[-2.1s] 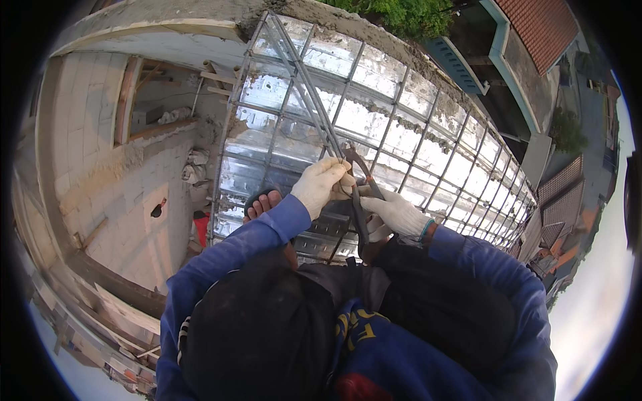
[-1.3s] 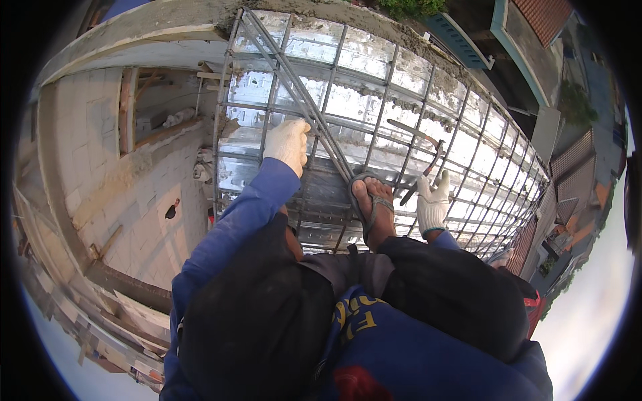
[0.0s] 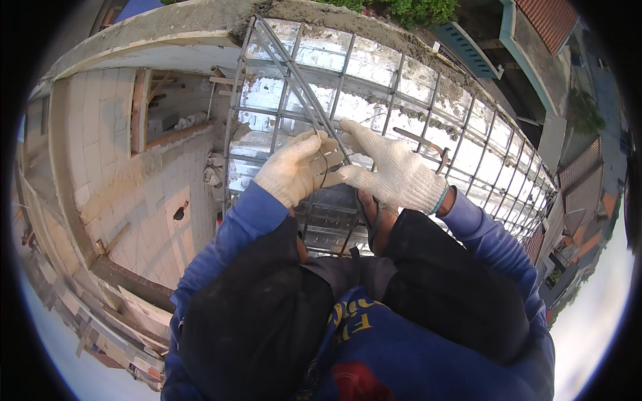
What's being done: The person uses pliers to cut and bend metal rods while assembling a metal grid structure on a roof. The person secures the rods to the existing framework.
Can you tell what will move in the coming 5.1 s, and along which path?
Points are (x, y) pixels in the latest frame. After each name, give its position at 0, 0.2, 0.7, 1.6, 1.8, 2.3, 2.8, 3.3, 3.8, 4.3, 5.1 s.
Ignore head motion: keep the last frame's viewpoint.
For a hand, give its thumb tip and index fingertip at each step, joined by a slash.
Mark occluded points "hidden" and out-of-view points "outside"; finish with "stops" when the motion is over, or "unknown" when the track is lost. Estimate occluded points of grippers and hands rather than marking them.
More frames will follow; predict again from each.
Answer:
thin tie wire: (329, 166) (336, 164) (333, 164) (327, 176) (326, 187) (322, 170) (317, 158) (316, 151) (314, 159) (306, 175) (316, 170)
left hand: (317, 135)/(329, 136) (327, 145)/(340, 143) (309, 153)/(320, 157) (310, 187)/(320, 194) (316, 195)/(320, 194) (290, 177)/(300, 182) (305, 172)/(291, 138) (265, 161)/(297, 150) (273, 164)/(287, 150) (276, 167)/(292, 161) (297, 168)/(311, 165)
right hand: (346, 174)/(352, 122) (336, 183)/(334, 160) (351, 181)/(351, 177) (340, 179)/(342, 173) (334, 190)/(334, 185) (336, 171)/(339, 164) (334, 162)/(338, 154) (339, 156)/(342, 152) (338, 155)/(338, 151) (320, 179)/(318, 171) (325, 169)/(319, 167)

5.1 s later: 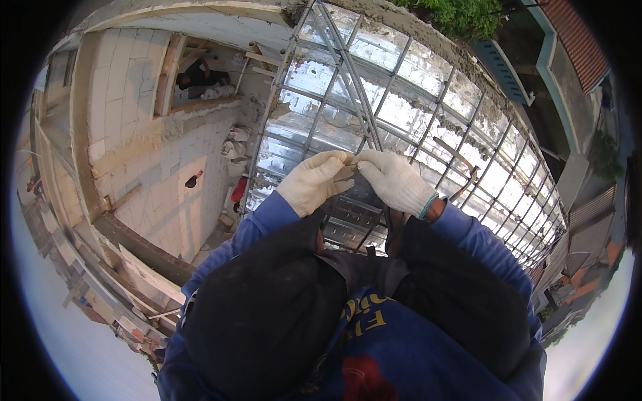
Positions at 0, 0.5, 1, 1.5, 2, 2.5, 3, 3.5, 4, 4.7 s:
thin tie wire: (353, 163) (343, 164) (384, 163) (391, 155) (390, 157) (389, 153) (390, 160) (396, 100) (457, 167) (388, 141)
left hand: (335, 158)/(349, 157) (290, 146)/(305, 147) (371, 174)/(385, 182) (354, 167)/(355, 173) (354, 168)/(353, 171) (347, 168)/(348, 173) (343, 171)/(342, 169) (351, 196)/(337, 190) (317, 150)/(303, 166) (401, 179)/(403, 186)
right hand: (363, 164)/(356, 162) (387, 173)/(380, 168) (396, 117)/(384, 87) (436, 131)/(424, 131) (423, 133)/(417, 131) (416, 153)/(415, 133) (418, 163)/(414, 147) (408, 105)/(404, 92) (466, 172)/(477, 185) (391, 157)/(383, 154)

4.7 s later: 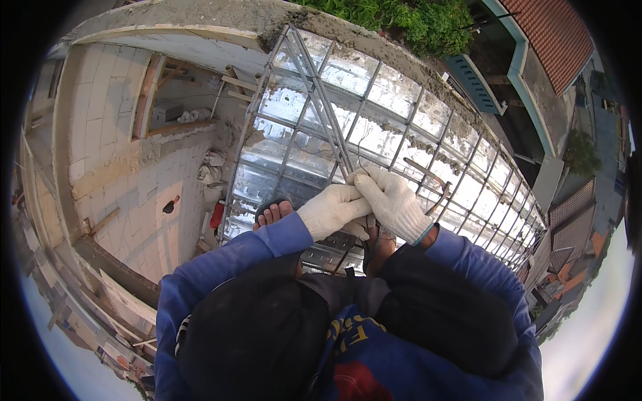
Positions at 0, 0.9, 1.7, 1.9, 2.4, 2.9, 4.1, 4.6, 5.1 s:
thin tie wire: (359, 165) (344, 188) (390, 155) (389, 155) (375, 148) (370, 146) (347, 144) (342, 143) (340, 145)
left hand: (373, 201)/(376, 208) (333, 191)/(333, 189) (308, 161)/(312, 152) (330, 159)/(334, 159) (319, 159)/(323, 157) (333, 153)/(338, 147) (322, 144)/(330, 146) (322, 136)/(330, 141) (328, 146)/(334, 146)
right hand: (363, 181)/(355, 177) (358, 196)/(360, 191) (404, 163)/(405, 155) (403, 165)/(406, 159) (392, 156)/(389, 153) (393, 156)/(383, 151) (364, 159)/(361, 147) (361, 163)/(355, 148) (360, 153)/(351, 148)

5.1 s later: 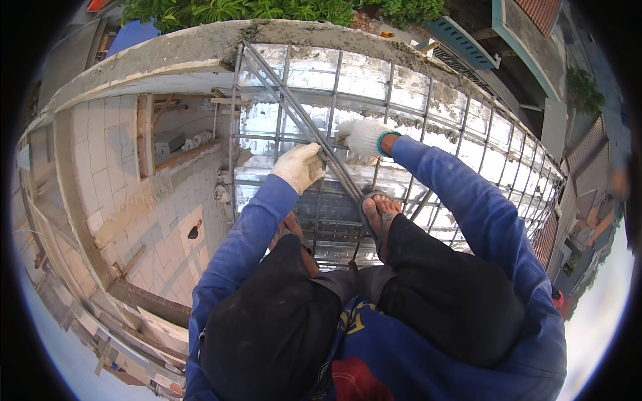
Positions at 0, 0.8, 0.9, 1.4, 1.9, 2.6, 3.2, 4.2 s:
left hand: (315, 146)/(322, 144) (315, 151)/(316, 152) (314, 151)/(317, 147) (315, 154)/(319, 149) (329, 167)/(329, 151) (326, 171)/(329, 151) (322, 150)/(322, 151) (310, 157)/(312, 160)
right hand: (351, 144)/(342, 141) (341, 150)/(332, 149) (340, 151)/(328, 146) (342, 141)/(340, 140) (342, 147)/(342, 147) (344, 150)/(336, 149) (331, 160)/(332, 159) (475, 119)/(494, 122)

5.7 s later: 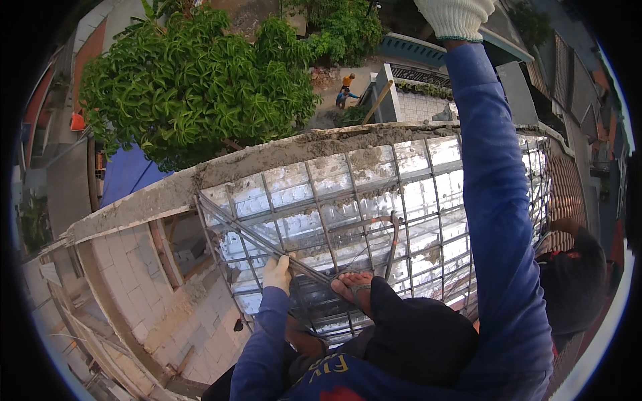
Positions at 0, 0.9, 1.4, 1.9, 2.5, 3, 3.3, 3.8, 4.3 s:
left hand: (285, 257)/(287, 254) (283, 257)/(286, 254) (281, 261)/(284, 256) (282, 266)/(280, 258) (283, 272)/(280, 263) stops

